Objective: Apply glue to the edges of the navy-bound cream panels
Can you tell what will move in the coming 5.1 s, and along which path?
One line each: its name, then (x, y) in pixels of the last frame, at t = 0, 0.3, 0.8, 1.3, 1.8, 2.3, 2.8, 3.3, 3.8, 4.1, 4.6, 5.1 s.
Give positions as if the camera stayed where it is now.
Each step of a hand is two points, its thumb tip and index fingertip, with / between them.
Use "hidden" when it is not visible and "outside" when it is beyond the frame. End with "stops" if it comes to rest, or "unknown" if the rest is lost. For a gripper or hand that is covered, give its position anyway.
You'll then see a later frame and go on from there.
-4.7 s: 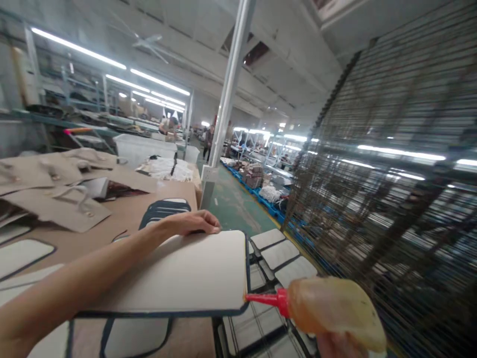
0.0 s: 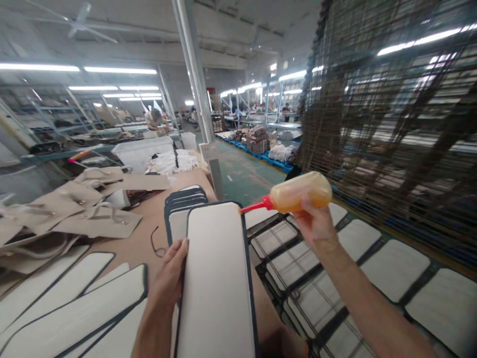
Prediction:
glue squeeze bottle with red nozzle: (298, 193) (300, 194) (289, 197) (280, 219) (303, 222) (302, 224) (308, 224) (309, 226) (314, 229) (319, 227) (313, 217) (307, 219)
navy-bound cream panel: (216, 283) (219, 303) (219, 300) (226, 283) (232, 277) (241, 280) (236, 287) (227, 287) (231, 276) (234, 270) (235, 265) (231, 273)
left hand: (196, 240)/(195, 241) (196, 239)/(195, 243) (198, 233)/(197, 238) (197, 229)/(195, 234) (199, 230)/(199, 235) (210, 235)/(212, 240) (210, 245)/(212, 249) (201, 243)/(202, 246) (214, 240)/(215, 243) (214, 229)/(215, 232) (206, 220)/(208, 225) (205, 229)/(205, 234)
right hand: (304, 195)/(307, 186) (303, 199)/(309, 197) (296, 197)/(293, 189) (285, 219)/(286, 209) (309, 217)/(303, 213) (309, 221)/(300, 216) (317, 222)/(307, 215) (318, 223)/(308, 216) (321, 225)/(312, 219) (324, 225)/(317, 217) (317, 213)/(311, 207) (314, 216)/(308, 211)

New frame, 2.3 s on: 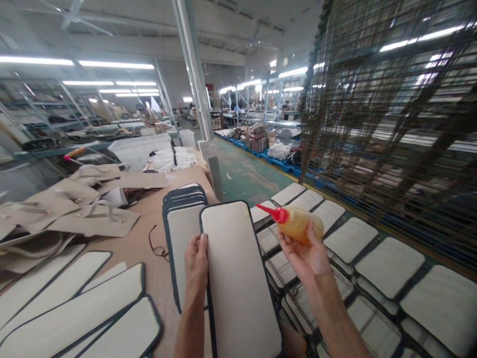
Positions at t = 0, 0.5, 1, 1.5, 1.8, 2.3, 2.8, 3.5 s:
glue squeeze bottle with red nozzle: (300, 224) (306, 224) (307, 226) (312, 229) (316, 228) (311, 217) (305, 219) (318, 219)
navy-bound cream panel: (238, 280) (233, 288) (223, 288) (228, 278) (231, 271) (232, 266) (228, 274) (289, 252)
left hand: (207, 235)/(208, 240) (207, 246)/(209, 249) (197, 244)/(199, 247) (211, 241)/(212, 243) (211, 229)/(212, 232) (203, 220)/(205, 225) (201, 230)/(202, 235) (265, 252)/(291, 221)
right hand: (307, 221)/(298, 216) (315, 223)/(305, 215) (316, 223)/(306, 217) (318, 226)/(310, 219) (322, 225)/(315, 217) (315, 214)/(309, 207) (312, 216)/(306, 211) (320, 218)/(308, 211)

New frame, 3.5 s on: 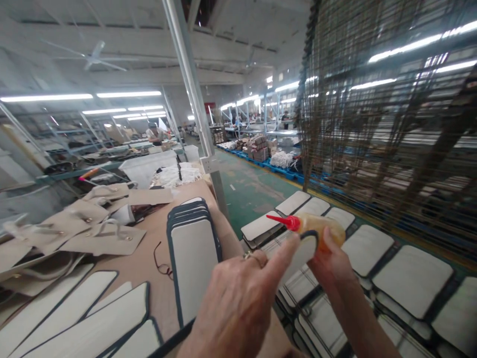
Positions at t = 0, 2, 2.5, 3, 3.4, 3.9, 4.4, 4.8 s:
glue squeeze bottle with red nozzle: (320, 229) hidden hidden (392, 230) (381, 219) (403, 200) (373, 209) (355, 218)
navy-bound cream panel: (287, 266) hidden hidden (185, 275) (231, 252) (247, 258) (242, 270) (239, 275)

